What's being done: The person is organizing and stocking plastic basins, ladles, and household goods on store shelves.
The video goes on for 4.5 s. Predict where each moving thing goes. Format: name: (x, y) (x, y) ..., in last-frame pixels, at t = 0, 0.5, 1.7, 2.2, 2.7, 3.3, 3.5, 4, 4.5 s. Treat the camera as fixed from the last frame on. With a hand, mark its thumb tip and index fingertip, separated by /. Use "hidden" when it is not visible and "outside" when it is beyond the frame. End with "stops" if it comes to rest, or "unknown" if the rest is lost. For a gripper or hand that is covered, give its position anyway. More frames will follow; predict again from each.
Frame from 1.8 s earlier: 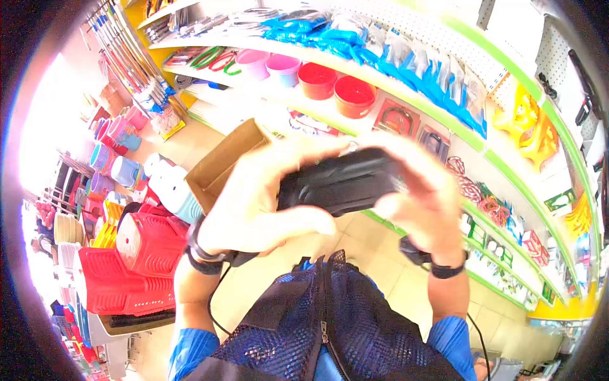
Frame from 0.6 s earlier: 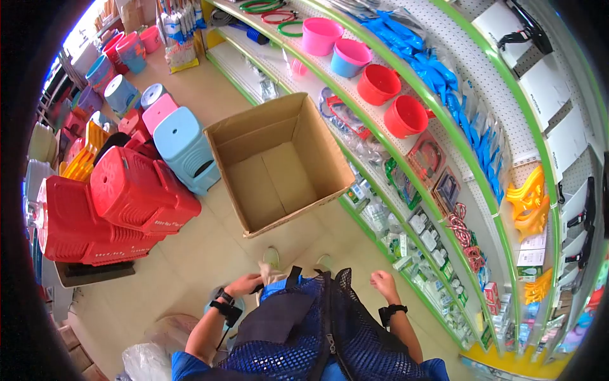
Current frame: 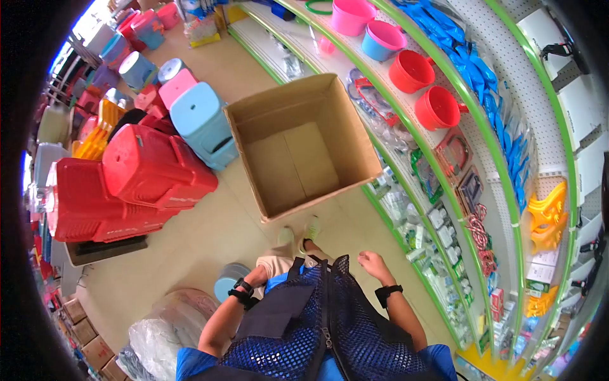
open cardboard box: (301, 148) (309, 137) (351, 228) (352, 245) (332, 249) (331, 255) (336, 251) (349, 182) (341, 150)
left hand: (271, 268)/(273, 264) (250, 259)/(250, 248) (181, 201)/(183, 203) (202, 151)/(203, 149) (213, 122)/(211, 124) (204, 133)/(205, 134) (217, 115)/(213, 119) (351, 101)/(369, 94) (303, 103)/(307, 109)
right hand: (359, 254)/(361, 254) (336, 186)/(327, 198) (337, 286)/(340, 283) (303, 292)/(306, 292) (272, 297)/(279, 299) (277, 288)/(283, 290) (280, 283)/(285, 286) (284, 226)/(289, 230) (281, 202)/(287, 209)

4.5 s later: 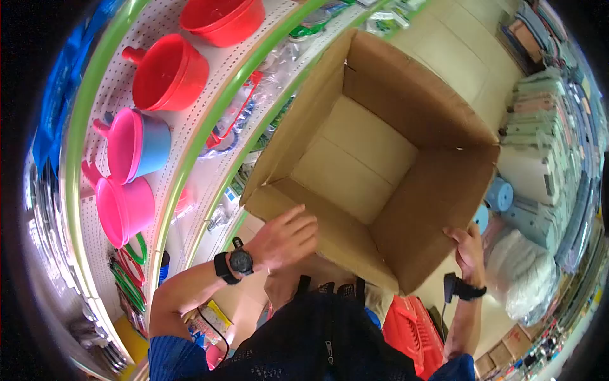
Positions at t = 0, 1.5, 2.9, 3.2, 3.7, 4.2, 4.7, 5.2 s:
open cardboard box: (371, 162) (366, 170) (384, 207) (386, 212) (393, 216) (392, 216) (366, 200) (362, 204)
stack of pink ladles: (125, 209) (119, 240) (362, 233) (344, 203) (339, 182) (325, 182) (362, 271) (362, 271)
left hand: (304, 244)/(312, 235) (138, 256)/(130, 258) (347, 247)/(354, 237) (335, 196)/(341, 182) (328, 185)/(331, 178) (325, 207)/(318, 198) (263, 174)/(254, 159) (146, 162)/(132, 146)
right hand: (450, 230)/(453, 217) (451, 208)/(457, 201) (439, 239)/(444, 235) (437, 242)/(443, 238) stops

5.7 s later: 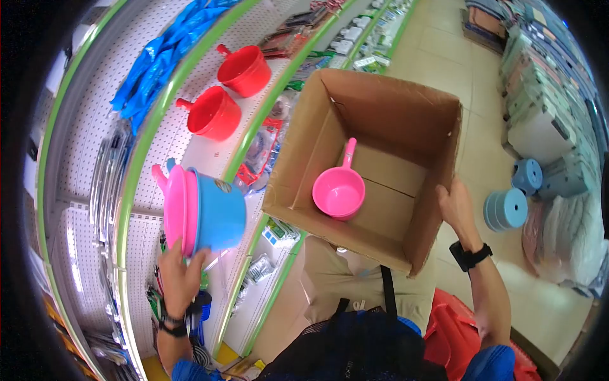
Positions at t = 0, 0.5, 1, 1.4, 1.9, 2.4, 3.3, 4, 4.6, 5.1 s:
open cardboard box: (366, 170) (376, 175) (375, 176) (370, 175) (367, 174) (366, 171) (384, 165) (370, 168) (373, 157) (375, 157)
stack of pink and blue ladles: (203, 211) (343, 197) (342, 184) stops
stack of red ladles: (213, 113) (213, 113) (213, 113) (213, 113) (216, 113) (217, 131) (396, 198) (385, 219) stops
stack of red ladles: (244, 70) (244, 70) (244, 70) (244, 70) (244, 70) (244, 70) (244, 70) (244, 70) (244, 75) (263, 77)
left hand: (204, 249)/(195, 243) (314, 221)/(325, 206) (329, 195)/(333, 186) (334, 168)/(330, 164) (222, 125)/(209, 112) (212, 155)/(204, 148) (383, 203)/(387, 198) (316, 102)/(317, 96) (241, 87)/(237, 76) (250, 107)/(247, 99)
right hand: (444, 183)/(449, 177) (441, 195)/(447, 190) (438, 194)/(444, 185) (438, 192)/(444, 187) (436, 190)/(442, 183) (438, 184)/(444, 182) (443, 180)/(447, 182) (440, 178)/(444, 175) (440, 173)/(445, 168) (444, 170)/(447, 171)

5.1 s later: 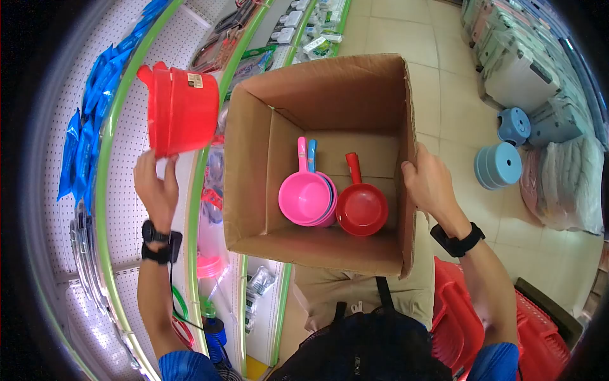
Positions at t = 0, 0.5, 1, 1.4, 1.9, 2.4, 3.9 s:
open cardboard box: (324, 164) (326, 165) (335, 161) (334, 166) (316, 185) (319, 185) (330, 145)
stack of red ladles: (182, 110) (326, 186) (364, 198) (377, 165) stops
left hand: (170, 155)/(163, 149) (306, 218)/(304, 206) (339, 211)/(339, 203) (247, 197)/(245, 190) (243, 202)/(241, 200) (243, 207)/(240, 207) (259, 186)/(255, 189)

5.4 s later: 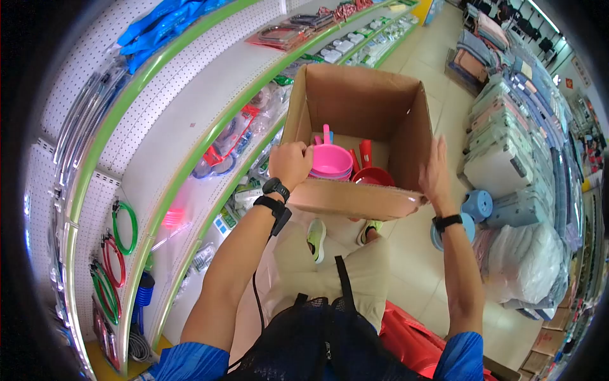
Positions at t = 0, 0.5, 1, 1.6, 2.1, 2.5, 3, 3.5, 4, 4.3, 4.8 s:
U-lock in red packaging: (280, 37) (280, 37) (280, 37) (280, 37) (282, 38) (282, 38) (274, 37) (196, 125) (145, 179) stops
left hand: (313, 145)/(305, 150) (308, 153)/(302, 158) (313, 136)/(305, 143) (281, 36)/(276, 43) (284, 35)/(282, 40) (280, 33)/(279, 36) (268, 34)/(267, 35) (177, 132)/(181, 133) (132, 197)/(134, 196) (136, 195)/(139, 195) (135, 191)/(139, 195)
right hand: (427, 161)/(434, 136) (423, 173)/(428, 170) (425, 166)/(430, 161) (427, 166)/(430, 157) (425, 159)/(428, 155) (424, 158)/(428, 156) (425, 163)/(428, 152) (426, 166)/(429, 154) stops

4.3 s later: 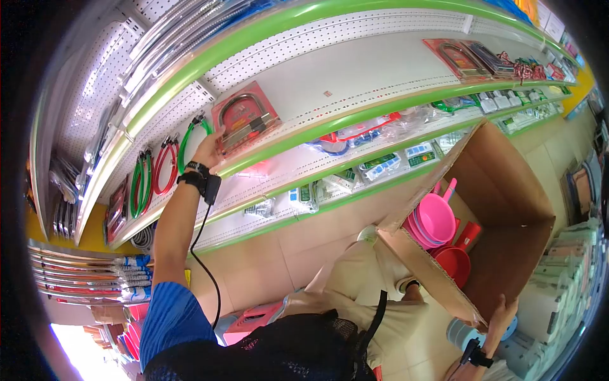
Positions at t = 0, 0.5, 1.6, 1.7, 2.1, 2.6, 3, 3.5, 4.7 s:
open cardboard box: (471, 225) (470, 224) (470, 224) (471, 224) (478, 229) (483, 221) (472, 225) stops
U-lock in red packaging: (457, 59) (457, 59) (457, 59) (457, 59) (457, 59) (457, 59) (457, 59) (455, 63) (396, 83)
left hand: (225, 128)/(230, 129) (227, 122)/(229, 127) (232, 133)/(228, 137) (234, 131)/(229, 135) (280, 123)/(274, 111) (439, 81)/(425, 81) (464, 63)/(451, 65) (458, 65)/(452, 64) (383, 76)/(378, 86)
right hand: (502, 295)/(512, 285) (505, 297)/(513, 288) (505, 293)/(513, 285) (503, 291)/(511, 282) (505, 290)/(509, 289) (508, 295)/(515, 287) (497, 302)/(498, 299) (500, 299)/(498, 299) (502, 292)/(513, 285)

